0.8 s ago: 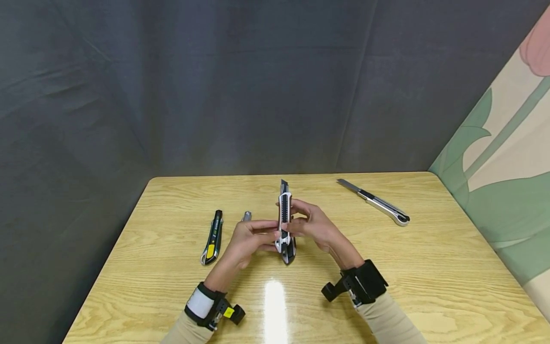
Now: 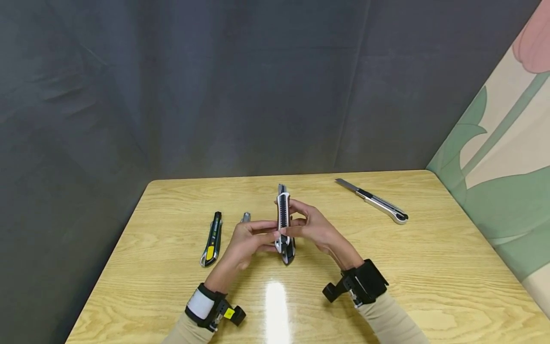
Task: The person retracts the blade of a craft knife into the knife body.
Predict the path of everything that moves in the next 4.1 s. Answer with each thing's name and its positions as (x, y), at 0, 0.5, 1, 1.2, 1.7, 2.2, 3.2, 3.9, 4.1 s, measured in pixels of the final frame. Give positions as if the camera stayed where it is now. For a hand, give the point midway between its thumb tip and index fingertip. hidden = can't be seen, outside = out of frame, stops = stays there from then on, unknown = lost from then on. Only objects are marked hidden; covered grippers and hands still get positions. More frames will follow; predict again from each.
black and silver craft knife: (284, 225) (283, 225) (286, 224) (291, 220) (302, 221) (310, 229) (311, 234) stops
right hand: (286, 217) (285, 217) (290, 212) (296, 212) (309, 216) (315, 222) (318, 228) (331, 219) (343, 211)

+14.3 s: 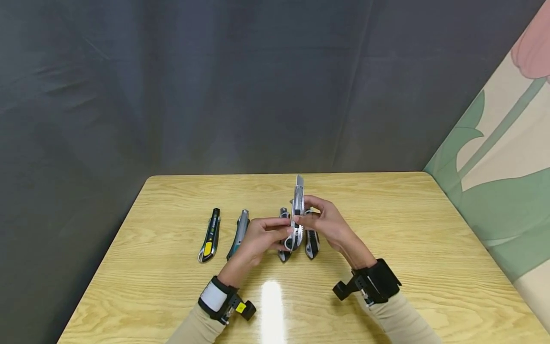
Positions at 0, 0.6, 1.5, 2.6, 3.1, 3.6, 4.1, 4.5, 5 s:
right hand: (301, 211) (300, 211) (298, 208) (300, 207) (299, 211) (300, 213) (300, 214) (301, 215) (313, 208)

